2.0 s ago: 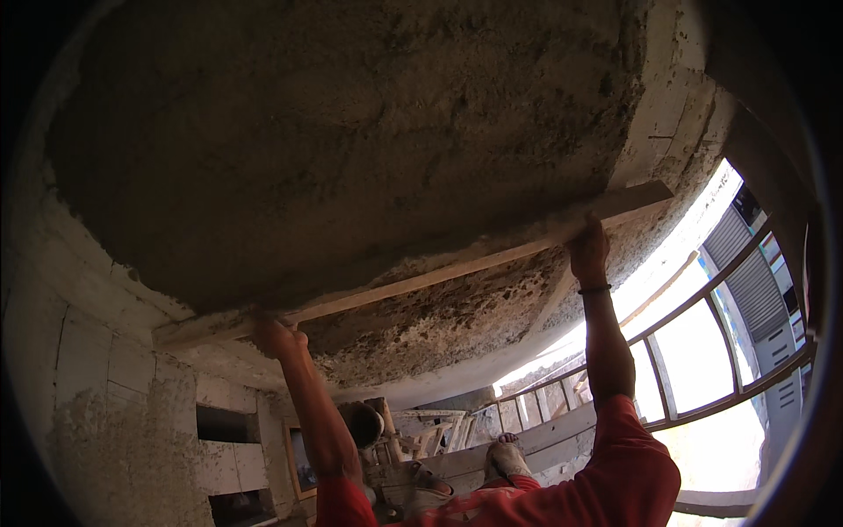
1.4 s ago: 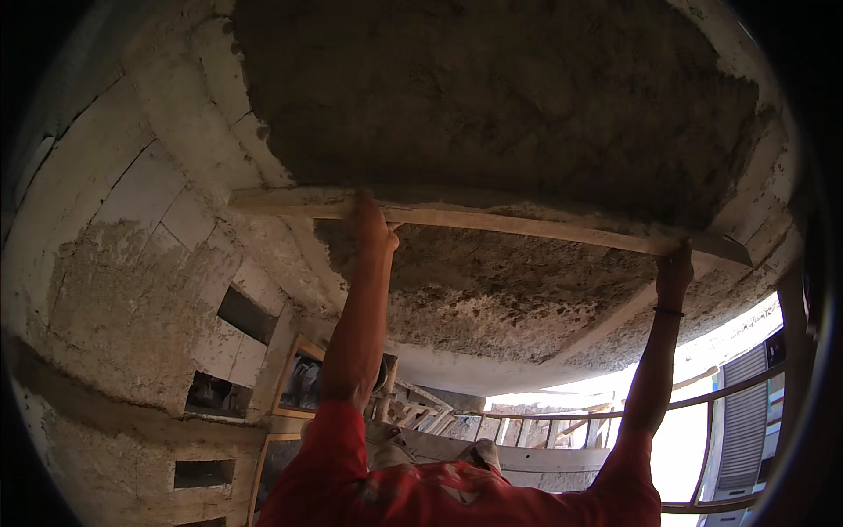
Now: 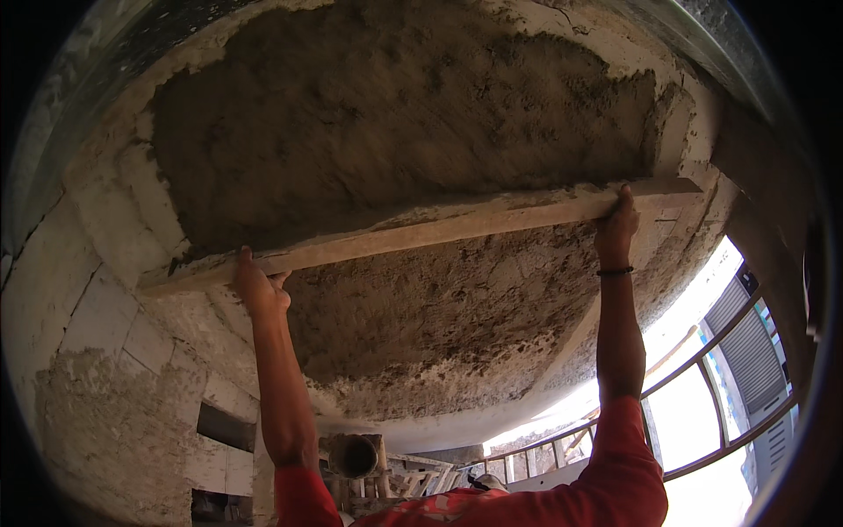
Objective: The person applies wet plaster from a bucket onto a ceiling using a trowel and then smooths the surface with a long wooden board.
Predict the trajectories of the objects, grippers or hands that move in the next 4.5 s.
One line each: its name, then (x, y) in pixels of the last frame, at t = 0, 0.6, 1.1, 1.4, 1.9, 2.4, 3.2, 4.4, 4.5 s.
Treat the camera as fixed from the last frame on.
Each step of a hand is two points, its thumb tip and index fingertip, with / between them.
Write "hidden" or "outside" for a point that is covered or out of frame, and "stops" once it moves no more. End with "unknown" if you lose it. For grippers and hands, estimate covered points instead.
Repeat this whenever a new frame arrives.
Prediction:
long wooden screed board: (428, 228) (384, 211) (389, 189) (403, 94) (412, 143) (439, 71) (388, 153) (378, 161) (382, 171)
left hand: (245, 246)/(250, 248) (265, 227)/(273, 233) (248, 194)/(258, 201) (255, 95)/(256, 115) (209, 164)/(217, 170) (223, 97)/(231, 107) (186, 174)/(196, 180) (197, 182)/(207, 191) (198, 191)/(208, 199)
right hand: (631, 188)/(613, 189) (622, 191)/(643, 166) (649, 168)/(639, 168) (675, 126)/(665, 129) (637, 136)/(620, 142) (672, 87)/(661, 93) (625, 135)/(603, 137) (625, 136)/(606, 137) (621, 144)/(602, 146)

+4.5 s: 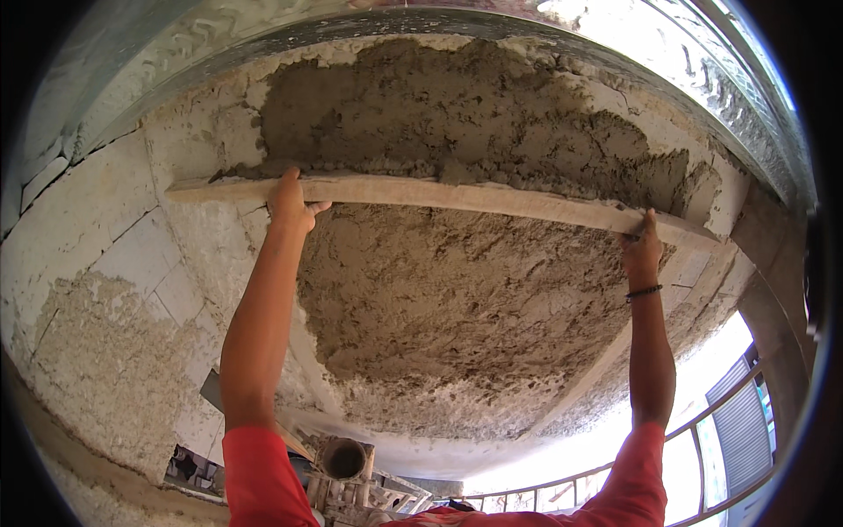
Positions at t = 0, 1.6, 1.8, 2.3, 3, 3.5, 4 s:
long wooden screed board: (461, 196) (531, 142) (512, 228) (465, 322) (457, 415) (430, 423) (396, 427)
left hand: (294, 168)/(297, 179) (345, 97)/(337, 111) (324, 191)/(329, 200) (327, 298)/(330, 303) (364, 400)/(374, 400) (354, 444)/(364, 444) (336, 454)/(351, 449)
right hand: (652, 212)/(637, 211) (693, 180)/(684, 185) (660, 233)/(649, 236) (600, 319)/(594, 317) (620, 367)/(634, 356) (526, 385)/(526, 379) (386, 418)/(392, 412)

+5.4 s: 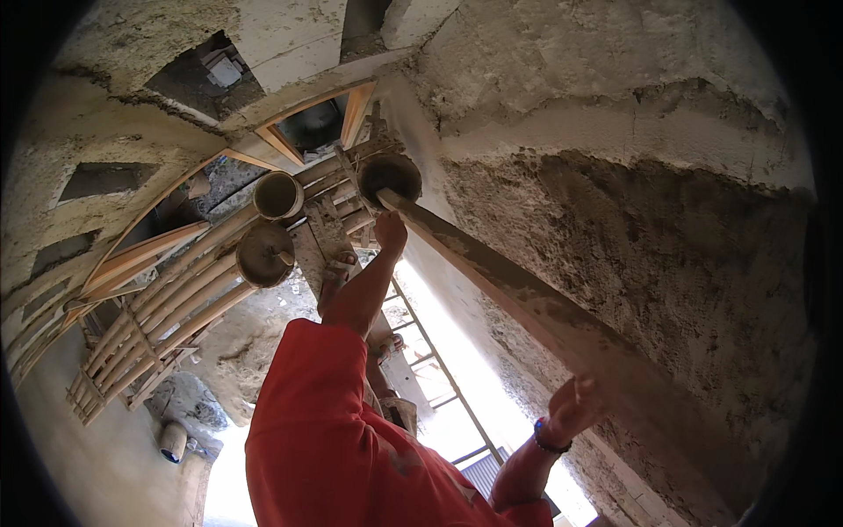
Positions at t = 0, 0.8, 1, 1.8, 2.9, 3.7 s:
long wooden screed board: (507, 283) (558, 178) (544, 114) (485, 46) (434, 53) (434, 53)
left hand: (398, 210)/(396, 213) (340, 258)/(325, 241) (300, 288)/(287, 274) (255, 348)/(260, 348) (263, 345)/(258, 341) (282, 333)/(277, 329)
right hand: (578, 384)/(603, 369) (755, 339)/(790, 314) (728, 166)/(743, 136) outside (434, 103)/(460, 74) (382, 274)/(380, 265)

